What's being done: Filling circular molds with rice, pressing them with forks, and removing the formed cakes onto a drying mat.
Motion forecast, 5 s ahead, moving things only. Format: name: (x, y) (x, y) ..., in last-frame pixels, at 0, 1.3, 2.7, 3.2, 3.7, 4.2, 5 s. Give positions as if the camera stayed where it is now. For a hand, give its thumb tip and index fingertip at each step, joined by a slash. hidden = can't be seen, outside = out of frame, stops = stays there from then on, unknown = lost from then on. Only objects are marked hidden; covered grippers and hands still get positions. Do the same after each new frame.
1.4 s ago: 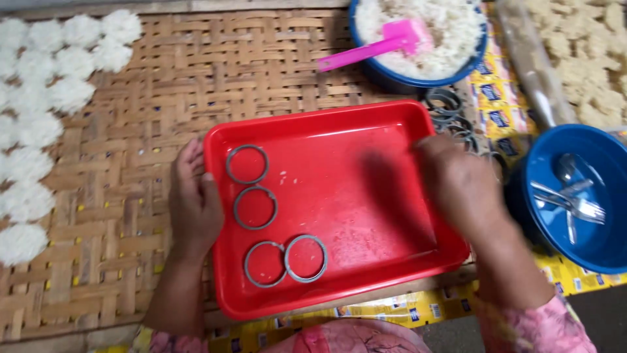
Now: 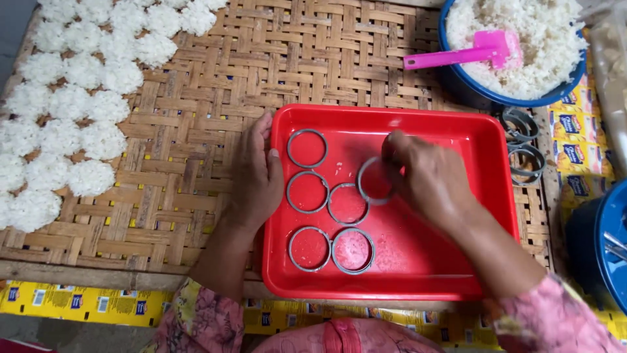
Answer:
gray ring mold: (376, 180) (341, 160) stops
gray ring mold: hidden hidden (405, 216) (395, 206) stops
gray ring mold: hidden hidden (403, 212) (384, 171) stops
gray ring mold: hidden hidden hidden hidden (515, 120) (442, 207) (447, 198)
gray ring mold: hidden hidden hidden hidden hidden (446, 246) (430, 238)
right hand: (388, 171)/(391, 157) (376, 170)/(362, 166) (416, 200)/(415, 198) (403, 158)/(408, 150) (528, 140)/(527, 131) (470, 234)/(455, 228) (456, 229)/(445, 221)

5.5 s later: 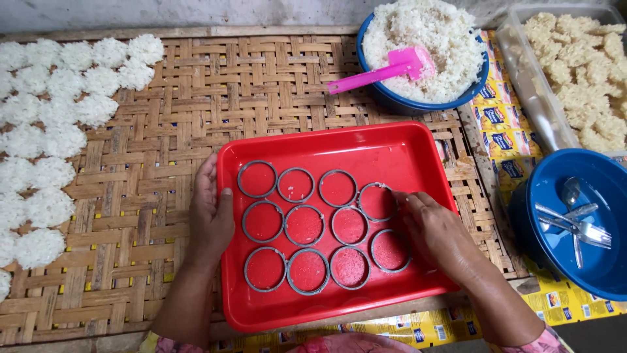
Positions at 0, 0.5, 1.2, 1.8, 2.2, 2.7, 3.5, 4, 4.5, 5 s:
pink rice paddle: (387, 72) (380, 74) (543, 1) (481, 37) outside outside (440, 13) (500, 15) (480, 37) (459, 72)
right hand: (404, 219)/(400, 202) (370, 89)/(368, 67) (552, 0)/outside (477, 43)/(472, 33) outside outside outside/(422, 14) (499, 17)/(495, 22) (469, 44)/(474, 35) (448, 74)/(450, 58)

